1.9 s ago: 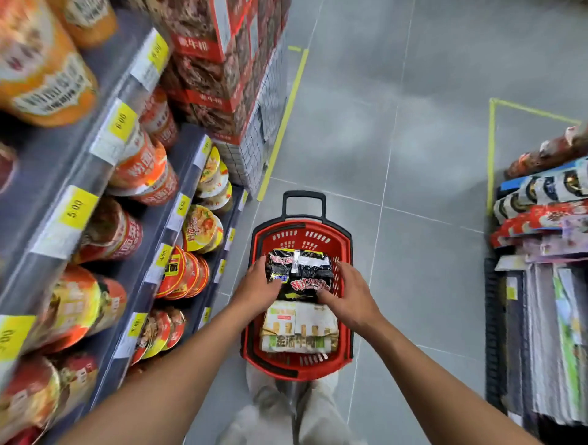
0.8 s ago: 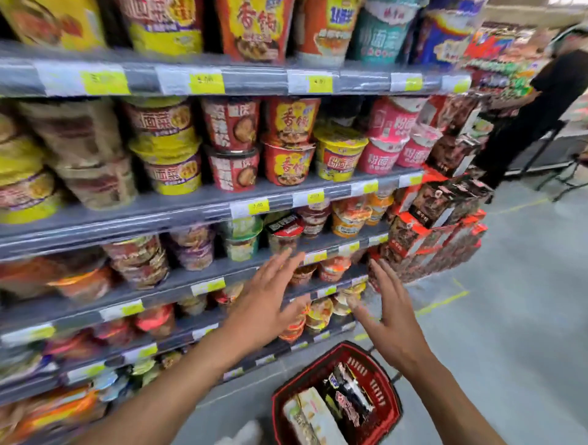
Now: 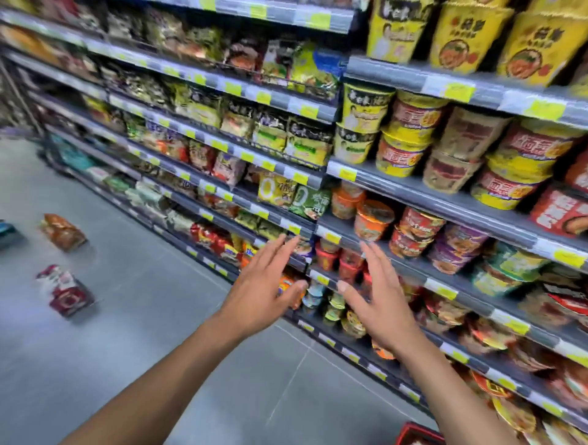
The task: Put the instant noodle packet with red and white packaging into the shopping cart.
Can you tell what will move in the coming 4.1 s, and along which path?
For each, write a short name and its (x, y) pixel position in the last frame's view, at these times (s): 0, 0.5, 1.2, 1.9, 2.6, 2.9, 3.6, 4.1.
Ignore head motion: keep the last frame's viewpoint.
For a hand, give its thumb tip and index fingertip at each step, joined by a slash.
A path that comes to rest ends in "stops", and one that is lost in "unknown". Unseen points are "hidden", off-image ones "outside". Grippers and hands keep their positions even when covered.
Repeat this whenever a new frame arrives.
red and white instant noodle packet: (64, 290) (64, 290) (64, 290) (64, 290) (64, 290) (64, 290) (62, 291) (37, 282)
left hand: (298, 280)/(289, 234) (30, 292)/(8, 252) outside outside outside (21, 270)/(15, 283) (51, 306)/(57, 297) (6, 303)/(25, 296)
right hand: (336, 281)/(355, 241) (74, 274)/(106, 231) outside/(20, 190) outside outside (12, 236)/(25, 240) (40, 275)/(50, 284) (22, 261)/(32, 271)

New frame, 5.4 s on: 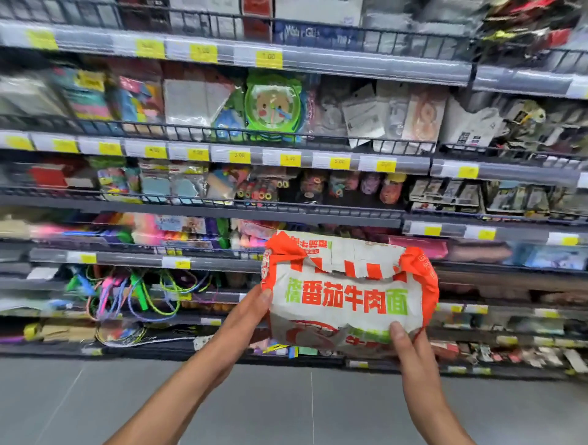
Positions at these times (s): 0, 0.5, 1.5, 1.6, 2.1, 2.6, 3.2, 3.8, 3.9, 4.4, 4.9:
red and white instant noodle packet: (347, 294) (190, 326) hidden hidden hidden hidden outside outside outside outside outside
left hand: (274, 296)/(283, 285) (147, 399)/(109, 367) unknown
right hand: (385, 323)/(387, 299) (234, 332)/(235, 310) outside outside outside outside outside outside outside outside unknown

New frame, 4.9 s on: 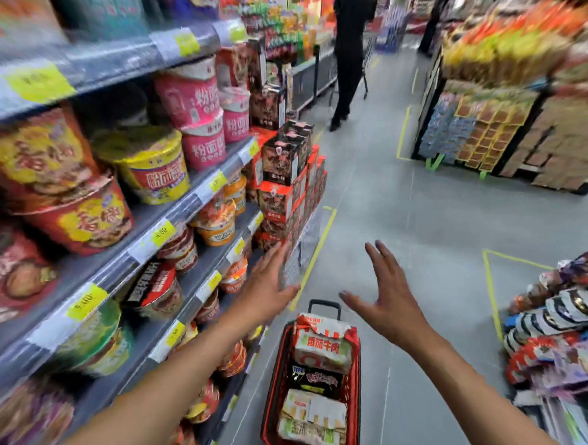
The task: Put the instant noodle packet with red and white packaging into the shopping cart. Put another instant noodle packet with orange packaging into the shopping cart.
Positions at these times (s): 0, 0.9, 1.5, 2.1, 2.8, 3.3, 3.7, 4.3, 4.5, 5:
left hand: (299, 283)/(288, 239) (258, 383)/(188, 325) unknown
right hand: (343, 293)/(367, 243) (322, 350)/(294, 243) unknown

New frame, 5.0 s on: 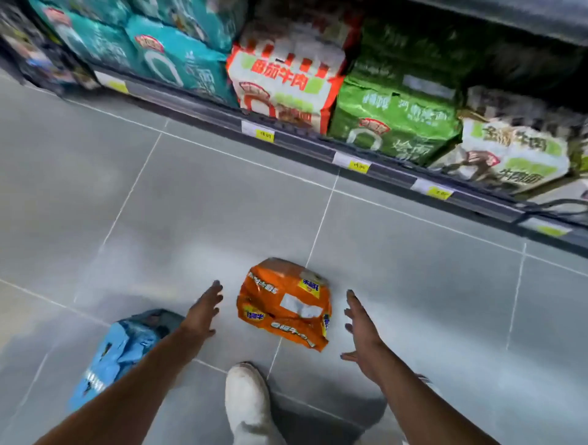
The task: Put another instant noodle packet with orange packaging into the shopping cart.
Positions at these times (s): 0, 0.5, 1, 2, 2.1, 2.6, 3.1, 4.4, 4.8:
orange instant noodle packet: (285, 303) (285, 302) (300, 321) hidden hidden hidden hidden hidden hidden
left hand: (216, 283)/(222, 285) (263, 270)/(270, 273) (261, 289)/(278, 297) unknown
right hand: (348, 289)/(349, 299) (332, 283)/(310, 292) (355, 288)/(325, 305) unknown

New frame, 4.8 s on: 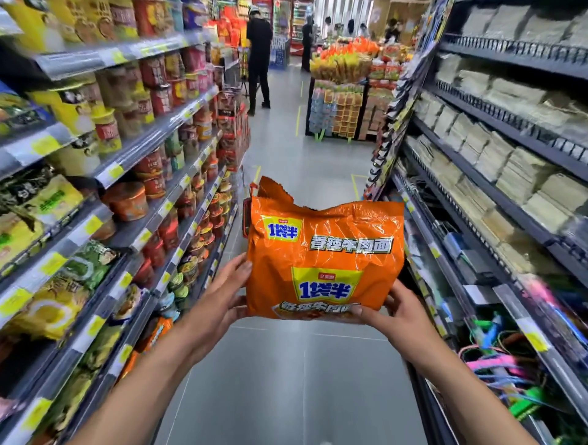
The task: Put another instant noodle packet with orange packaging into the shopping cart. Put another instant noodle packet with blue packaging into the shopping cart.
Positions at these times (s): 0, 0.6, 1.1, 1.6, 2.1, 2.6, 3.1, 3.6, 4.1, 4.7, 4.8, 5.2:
orange instant noodle packet: (323, 257) (305, 189) (278, 181) (272, 198) (267, 202) (267, 208) (270, 201) (270, 205) stops
left hand: (251, 267)/(255, 250) (266, 181)/(275, 190) (248, 168)/(253, 180) (250, 197)/(258, 199) (253, 202)/(257, 204) (252, 206)/(254, 208) (255, 200)/(257, 201) (255, 202)/(255, 206) (251, 196)/(248, 199) (228, 136)/(221, 137) (223, 127)/(214, 124) (216, 101)/(200, 96)
right hand: (350, 307)/(358, 279) (322, 209)/(326, 199) (289, 192)/(292, 186) (278, 200)/(280, 194) (276, 207)/(277, 201) (277, 211)/(279, 207) (279, 203)/(280, 202) (278, 205)/(282, 203) (276, 200)/(285, 197) (260, 141)/(268, 133) (256, 128)/(263, 119) (247, 98)/(242, 85)

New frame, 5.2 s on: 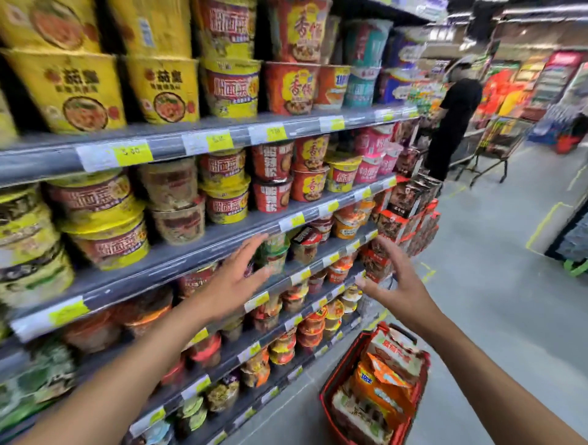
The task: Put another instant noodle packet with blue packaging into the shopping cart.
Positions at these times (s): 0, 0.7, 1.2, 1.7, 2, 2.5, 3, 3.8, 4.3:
left hand: (272, 266)/(268, 232) outside/(80, 385) unknown
right hand: (356, 279)/(374, 233) (232, 431)/(238, 310) unknown

